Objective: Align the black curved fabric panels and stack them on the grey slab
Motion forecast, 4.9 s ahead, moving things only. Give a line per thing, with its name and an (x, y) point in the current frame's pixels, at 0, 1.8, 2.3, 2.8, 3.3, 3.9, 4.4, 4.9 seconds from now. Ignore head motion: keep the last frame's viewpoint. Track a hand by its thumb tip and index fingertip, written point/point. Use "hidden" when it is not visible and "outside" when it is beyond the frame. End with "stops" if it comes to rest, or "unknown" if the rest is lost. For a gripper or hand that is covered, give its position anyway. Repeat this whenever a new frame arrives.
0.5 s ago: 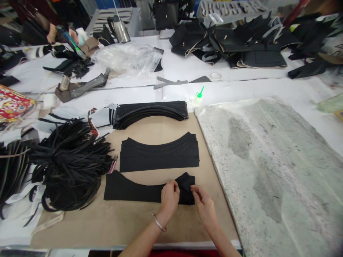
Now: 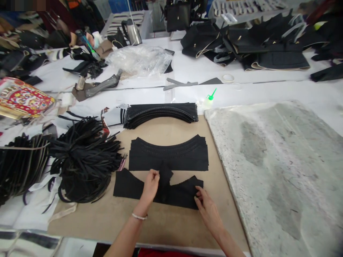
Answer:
black curved fabric panel: (160, 189) (164, 194) (168, 195) (167, 193) (169, 168) stops
left hand: (158, 175)/(158, 176) (111, 188)/(108, 183) (116, 192)/(113, 188) (125, 175)/(122, 178) (137, 163)/(132, 166) unknown

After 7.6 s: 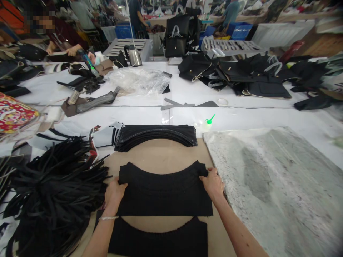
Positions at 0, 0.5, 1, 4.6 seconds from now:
black curved fabric panel: (165, 204) (163, 205) (163, 205) (271, 156)
stack of black curved fabric panels: (165, 193) (163, 193) (163, 194) (266, 151)
left hand: (125, 183)/(121, 180) (124, 184)/(120, 180) (124, 183)/(121, 179) (227, 144)/(220, 138)

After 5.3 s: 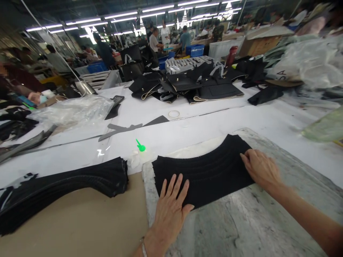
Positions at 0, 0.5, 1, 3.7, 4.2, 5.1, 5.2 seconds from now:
black curved fabric panel: (210, 188) (214, 192) (191, 198) stops
stack of black curved fabric panels: (206, 178) (212, 180) (190, 184) stops
left hand: (191, 204)/(190, 181) (192, 206)/(189, 182) outside outside outside outside outside

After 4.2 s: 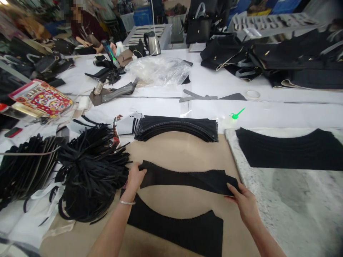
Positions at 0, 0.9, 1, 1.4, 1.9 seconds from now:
black curved fabric panel: (186, 179) (180, 179) stops
black curved fabric panel: (173, 229) (173, 229) (173, 229) (165, 227) (166, 231)
left hand: (144, 170)/(143, 167) (155, 176)/(150, 166) (162, 184)/(160, 177) (208, 248)/(206, 236) (207, 246)/(207, 238)
right hand: (226, 184)/(226, 182) (223, 182)/(221, 177) (225, 185)/(223, 180) (230, 232)/(226, 227) (233, 255)/(228, 246)

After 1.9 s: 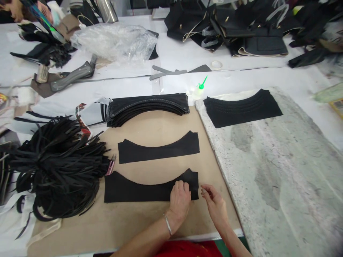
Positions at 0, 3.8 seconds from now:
black curved fabric panel: (152, 193) (159, 153)
left hand: (186, 193)/(186, 188) (117, 155)/(115, 158)
right hand: (204, 190)/(201, 187) (198, 146)/(199, 147)

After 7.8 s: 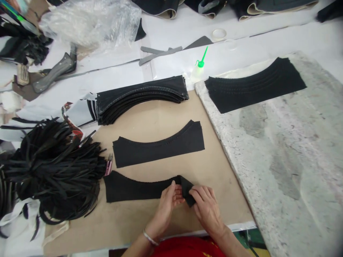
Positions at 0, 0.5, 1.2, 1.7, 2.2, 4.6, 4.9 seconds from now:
black curved fabric panel: (150, 191) (150, 190) (154, 190) (154, 192) (153, 192) (171, 181) (165, 182)
left hand: (175, 182)/(183, 188) (182, 185)/(181, 187) (193, 191)/(191, 185) (188, 183)/(191, 186) (185, 181)/(190, 184) (94, 190)/(97, 189) (110, 182)/(108, 185)
right hand: (198, 199)/(188, 194) (195, 201)/(186, 198) (211, 184)/(208, 179) (212, 185)/(208, 182) (207, 187)/(200, 180) unknown

